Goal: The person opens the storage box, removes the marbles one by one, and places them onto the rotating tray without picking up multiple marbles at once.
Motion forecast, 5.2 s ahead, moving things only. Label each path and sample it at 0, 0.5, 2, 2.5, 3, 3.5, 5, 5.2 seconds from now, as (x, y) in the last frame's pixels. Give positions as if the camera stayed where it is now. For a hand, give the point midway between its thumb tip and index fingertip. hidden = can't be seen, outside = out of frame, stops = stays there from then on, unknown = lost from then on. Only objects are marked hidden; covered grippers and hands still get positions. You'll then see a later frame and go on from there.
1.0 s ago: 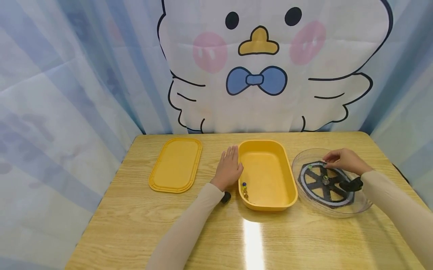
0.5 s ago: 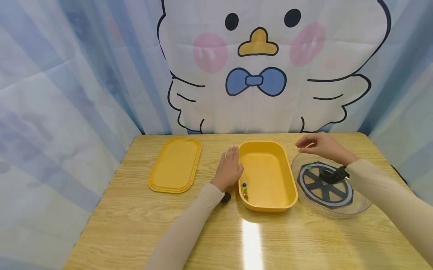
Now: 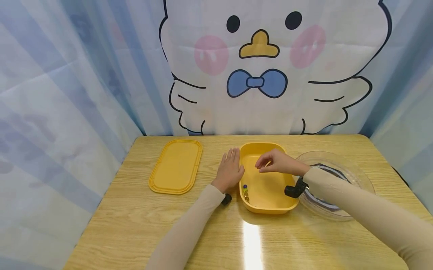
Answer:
blue marble: (245, 187) (245, 186) (257, 171) (288, 161) (301, 173) (301, 179) hidden hidden
right hand: (259, 169) (246, 184) (258, 173) (287, 163) (301, 174) (300, 181) (267, 175) (257, 180)

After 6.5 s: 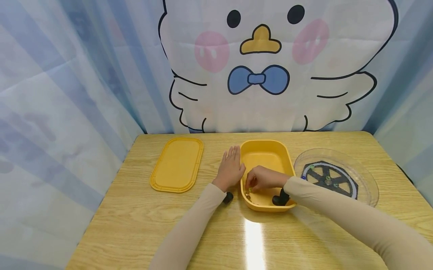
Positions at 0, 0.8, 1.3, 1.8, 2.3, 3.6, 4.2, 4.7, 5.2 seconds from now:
yellow-green marble: (248, 188) (280, 170) (306, 172) (313, 180) (314, 182) hidden hidden (315, 183) (315, 183)
right hand: (251, 190) (280, 171) (305, 173) (313, 181) (313, 184) (279, 169) (255, 183) (249, 192) (249, 194)

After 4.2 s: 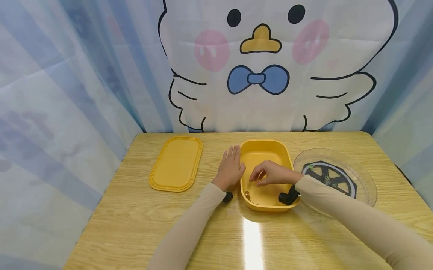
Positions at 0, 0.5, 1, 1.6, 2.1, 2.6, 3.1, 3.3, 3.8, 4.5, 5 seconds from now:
clear glass marble: (247, 193) (248, 193) (248, 192) (251, 188) (264, 177) (295, 168) (329, 174) (340, 179) (346, 189) stops
right hand: (254, 183) (249, 192) (249, 194) (250, 190) (265, 178) (293, 169) (329, 175) (338, 180) (343, 189) (344, 193) (345, 169)

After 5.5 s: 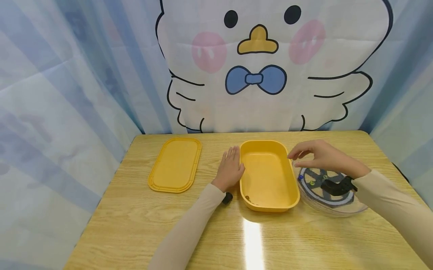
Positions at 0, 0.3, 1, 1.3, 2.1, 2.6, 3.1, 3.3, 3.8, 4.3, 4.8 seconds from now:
amber marble: (247, 197) (247, 197) (247, 197) (249, 196) (252, 197) (257, 190) (270, 172) (283, 163) (324, 159) (330, 164) (329, 168)
right hand: (291, 163) (267, 176) (250, 193) (249, 197) (252, 199) (255, 190) (269, 174) (282, 167) (321, 160) (328, 165) (327, 167)

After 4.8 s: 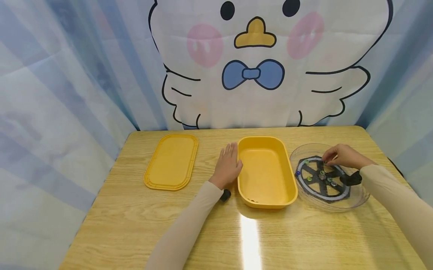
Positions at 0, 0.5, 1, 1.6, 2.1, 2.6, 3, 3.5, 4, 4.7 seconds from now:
pale amber glass marble: hidden hidden hidden hidden (246, 191) (246, 174) (246, 158) (246, 158) (246, 158) (245, 163)
green marble: hidden hidden hidden hidden (248, 194) (246, 178) (248, 171) stops
dark gray marble: hidden hidden hidden hidden (249, 197) (247, 186) (246, 178) stops
right hand: (324, 163) (299, 159) (273, 194) (271, 204) (258, 202) (256, 192) (262, 185) (267, 181) (255, 165) (244, 166)

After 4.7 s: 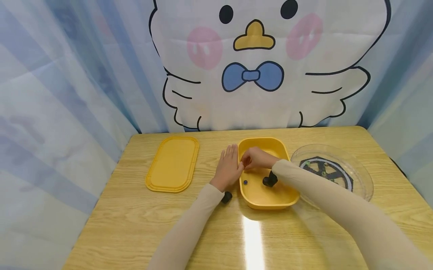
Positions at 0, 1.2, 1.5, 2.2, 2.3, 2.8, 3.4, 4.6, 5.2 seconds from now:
pale amber glass marble: (244, 164) (252, 163) (266, 161) (308, 162) (310, 163) (314, 169) (314, 172) hidden hidden
right hand: (244, 168) (253, 164) (266, 162) (306, 162) (309, 163) (313, 170) (312, 171) (302, 160) (255, 186)

